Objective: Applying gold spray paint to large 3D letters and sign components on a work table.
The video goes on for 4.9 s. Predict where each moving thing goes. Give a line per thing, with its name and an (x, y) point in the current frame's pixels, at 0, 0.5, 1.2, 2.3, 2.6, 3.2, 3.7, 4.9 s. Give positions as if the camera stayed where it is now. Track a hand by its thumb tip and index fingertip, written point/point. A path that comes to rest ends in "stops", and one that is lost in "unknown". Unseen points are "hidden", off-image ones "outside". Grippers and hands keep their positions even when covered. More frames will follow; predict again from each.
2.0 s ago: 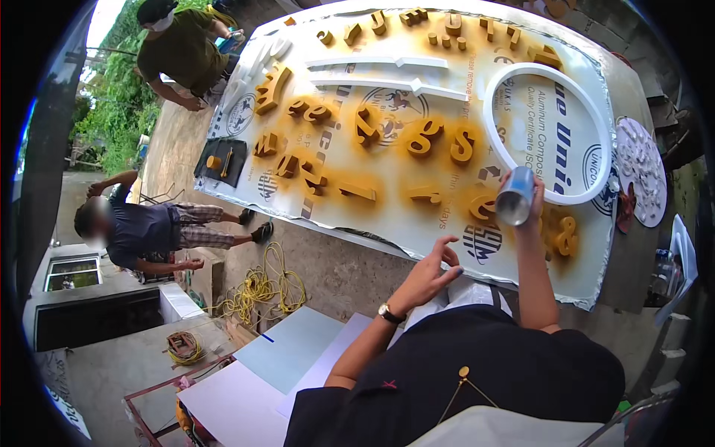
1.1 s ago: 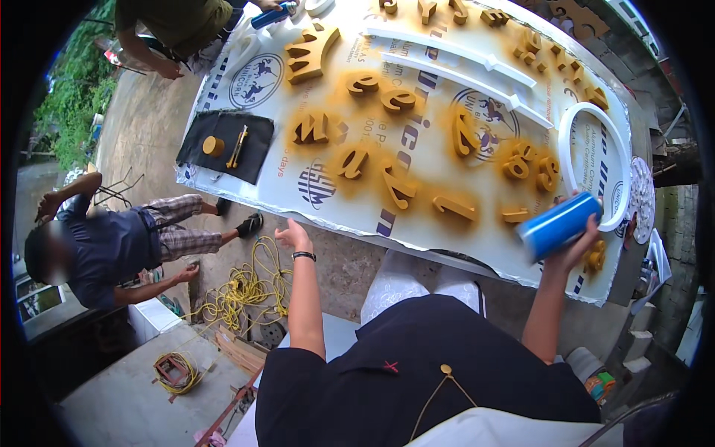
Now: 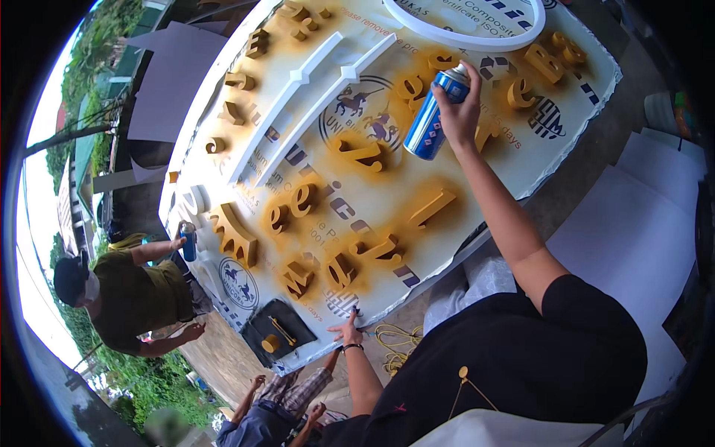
blue spray paint can: (436, 113) (405, 92) (381, 97) (364, 121) (355, 134) (341, 150) (341, 158) (316, 156)
left hand: (352, 308)/(328, 331) (357, 332)/(357, 317) (349, 317)/(342, 325) (352, 317)/(340, 324) (352, 315)/(328, 338) (355, 311)/(331, 336) (365, 309)/(340, 328) (359, 309)/(329, 336)
right hand: (436, 85)/(464, 64) (401, 66)/(430, 49) (381, 72)/(410, 57) (370, 95)/(401, 78) (352, 111)/(384, 90) (338, 126)/(365, 105) (340, 135)/(367, 115) (309, 133)/(332, 112)

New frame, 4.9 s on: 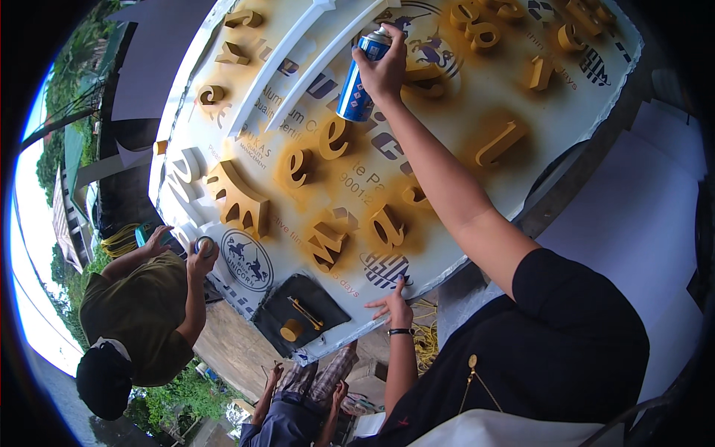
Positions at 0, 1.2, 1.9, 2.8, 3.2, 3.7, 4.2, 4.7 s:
blue spray paint can: (363, 77) (512, 186) (324, 82) (608, 138) (617, 207) (632, 209) (627, 179) (629, 162)
left hand: (402, 276)/(365, 311) (406, 265)/(369, 298) (413, 268)/(371, 301) (400, 264)/(364, 298) (389, 257)/(357, 291) (383, 255)/(351, 289) (388, 252)/(353, 287) (393, 254)/(356, 289)
right hand: (354, 50)/(386, 26) (567, 85)/(536, 35) (315, 102)/(285, 124) (621, 106)/(605, 110) (622, 187)/(634, 184) (646, 203)/(651, 209) (647, 185)/(643, 187) (639, 148)/(652, 151)

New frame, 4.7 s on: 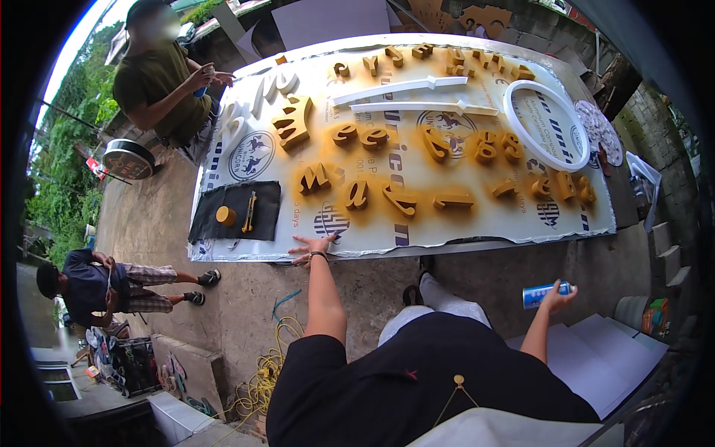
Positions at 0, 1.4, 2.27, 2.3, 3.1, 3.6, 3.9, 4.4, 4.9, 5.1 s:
blue spray paint can: (545, 294) (588, 203) (389, 113) (388, 113) (390, 113) (400, 114) (397, 116) (411, 110) (420, 100) (479, 116)
left hand: (336, 234)/(291, 237) (329, 247)/(309, 266) (352, 249)/(332, 276) (352, 249)/(332, 276) (353, 252)/(335, 274) (351, 252)/(332, 274) stops
right hand: (559, 283)/(571, 293) (600, 194)/(615, 188) (379, 123)/(359, 115) (378, 123)/(359, 115) (383, 123)/(364, 116) (399, 122)/(378, 115) (397, 124)/(375, 118) (411, 117)/(391, 110) (418, 107)/(402, 94) (474, 100)/(475, 81)

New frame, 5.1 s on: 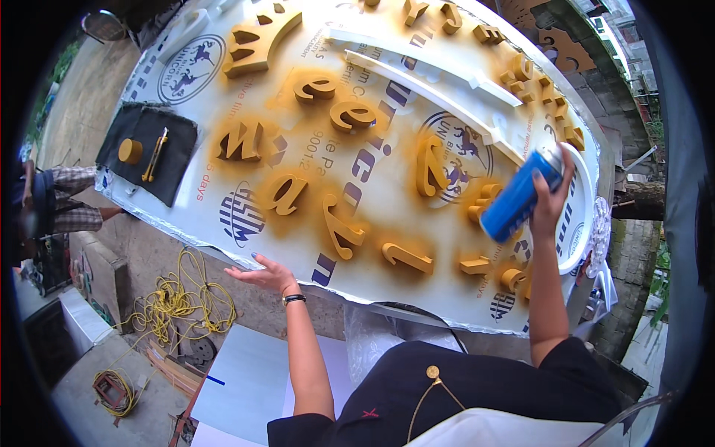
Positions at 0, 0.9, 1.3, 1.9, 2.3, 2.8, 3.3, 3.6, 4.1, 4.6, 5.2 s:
blue spray paint can: (522, 196) (546, 343) (528, 356) (494, 365) (510, 356) (546, 349) (555, 330) (555, 322) (551, 330) (549, 341) (531, 335)
left hand: (255, 251)/(226, 268) (344, 299)/(317, 305) (351, 298)/(330, 286) (345, 354)/(330, 347) (331, 344)/(317, 337) (393, 316)/(389, 319) (374, 340)/(369, 344) (372, 343)/(366, 346) (379, 328)/(368, 323) (375, 332)/(365, 329) (378, 332)/(368, 330)
right hand: (534, 173)/(553, 147) (563, 340)/(574, 338) (541, 350)/(554, 353) (500, 354)/(520, 349) (527, 349)/(539, 351) (562, 345)/(573, 343) (576, 330)/(577, 319) (575, 321)/(570, 309) (569, 328)/(561, 314) (570, 337)/(573, 322) (529, 328)/(550, 324)

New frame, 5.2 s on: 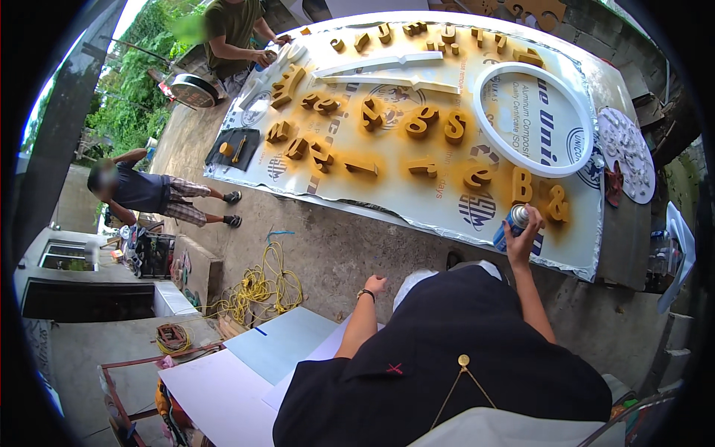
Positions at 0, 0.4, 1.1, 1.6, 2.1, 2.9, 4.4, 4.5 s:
blue spray paint can: (512, 228) (513, 234) (519, 228) (550, 221) (581, 211) (575, 191) (555, 209) (556, 209)
right hand: (506, 221)/(528, 205) (505, 230)/(525, 218) (524, 218)/(545, 207) (574, 216)/(573, 212) (604, 217)/(595, 208) (594, 189)/(579, 177) (593, 186)/(589, 173) (593, 185)/(589, 173)

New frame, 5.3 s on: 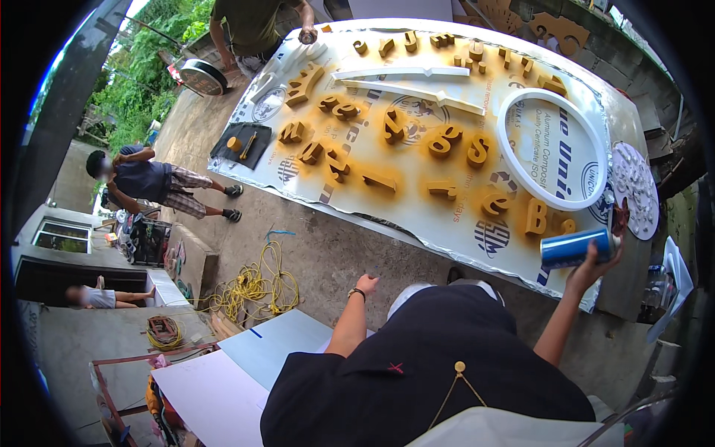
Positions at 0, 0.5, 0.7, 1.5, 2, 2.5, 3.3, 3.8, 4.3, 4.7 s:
blue spray paint can: (578, 248) (574, 247) (565, 240) (461, 112) (457, 107) (455, 104) (475, 113) (481, 117) (443, 104) (430, 100)
left hand: (378, 278)/(373, 280) (379, 285)/(374, 287) (376, 288)/(370, 290) (295, 209)/(291, 221) (298, 208)/(291, 219) (300, 208)/(292, 219) (299, 207)/(292, 217) (299, 207)/(291, 217) (302, 207)/(294, 218) (305, 206)/(296, 217)
right hand: (596, 239)/(608, 233) (596, 237)/(615, 232) (585, 227)/(605, 217) (449, 105)/(448, 83) (445, 103)/(445, 82) (446, 99)/(447, 78) (466, 107)/(468, 85) (474, 115)/(471, 92) (432, 109)/(415, 99) (422, 110)/(404, 98)

